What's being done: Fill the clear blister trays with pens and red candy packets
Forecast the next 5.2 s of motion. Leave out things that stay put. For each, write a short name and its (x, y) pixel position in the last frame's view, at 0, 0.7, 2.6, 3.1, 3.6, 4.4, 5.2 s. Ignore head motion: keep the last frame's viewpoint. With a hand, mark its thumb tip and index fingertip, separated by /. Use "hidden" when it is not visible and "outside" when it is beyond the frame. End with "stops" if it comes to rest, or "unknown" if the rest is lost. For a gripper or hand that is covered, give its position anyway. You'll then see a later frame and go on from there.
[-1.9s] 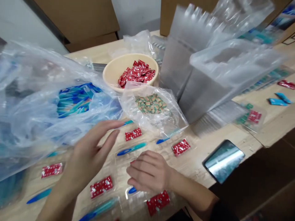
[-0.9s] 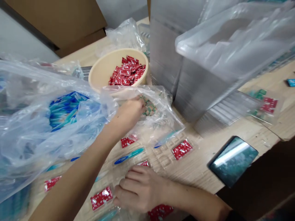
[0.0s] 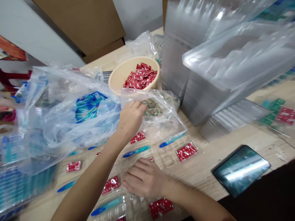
left hand: (145, 106)/(146, 107) (110, 165)/(116, 155) outside outside outside outside unknown
right hand: (122, 182)/(126, 180) (136, 164)/(123, 161) unknown

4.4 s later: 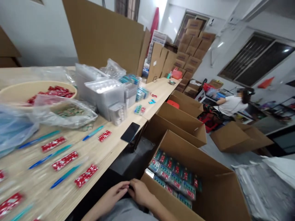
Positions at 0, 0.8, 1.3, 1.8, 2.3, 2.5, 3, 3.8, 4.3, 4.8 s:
right hand: (128, 190)/(126, 187) (108, 192)/(107, 174) (123, 153)/(101, 164) (116, 152)/(101, 158) (93, 188)/(79, 191) (89, 194)/(75, 197) (81, 215)/(73, 216) outside (112, 180)/(118, 181) unknown

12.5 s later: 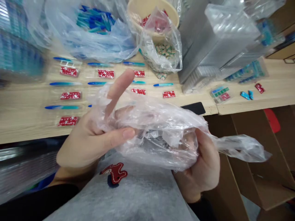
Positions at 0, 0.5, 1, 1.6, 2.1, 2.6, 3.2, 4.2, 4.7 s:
empty thin clear plastic bag: (159, 134) (153, 148) (158, 127) (171, 134) (171, 125) (174, 147) (179, 136) (170, 140) (170, 134)
left hand: (142, 132)/(132, 69) (134, 143)/(126, 148) (141, 127)/(147, 112) (161, 132)/(159, 117) (162, 119)/(158, 111) (168, 152)/(172, 150) (175, 128)/(174, 124) (165, 137)/(165, 137) (170, 131)/(166, 122)
right hand: (194, 125)/(179, 122) (197, 153)/(183, 170) (180, 139)/(184, 127) (184, 137)/(184, 142) (179, 138)/(186, 128) (174, 146)/(169, 141) (179, 148)/(174, 147) (182, 145)/(176, 141) (180, 146)/(175, 147)

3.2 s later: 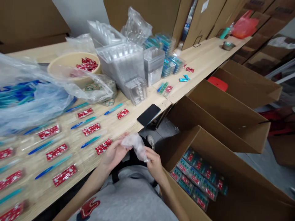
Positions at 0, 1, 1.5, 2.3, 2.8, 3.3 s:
empty thin clear plastic bag: (136, 145) (127, 156) (124, 150) (126, 159) (152, 142) (172, 129)
left hand: (127, 141)/(131, 136) (125, 155)/(128, 154) (117, 148)/(121, 139) (122, 159)/(126, 163) (128, 168)/(132, 165) (127, 160)/(128, 166)
right hand: (145, 155)/(138, 158) (140, 152)/(131, 152) (140, 154)/(134, 159) (145, 149)/(138, 154) (158, 146)/(158, 145) (165, 134)/(165, 133)

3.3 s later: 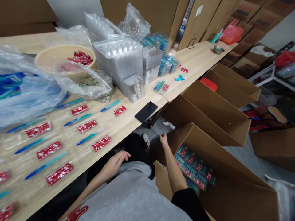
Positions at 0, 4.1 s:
left hand: (127, 154)/(128, 160) (77, 136)/(117, 124)
right hand: (161, 130)/(162, 130) (92, 165)/(95, 130)

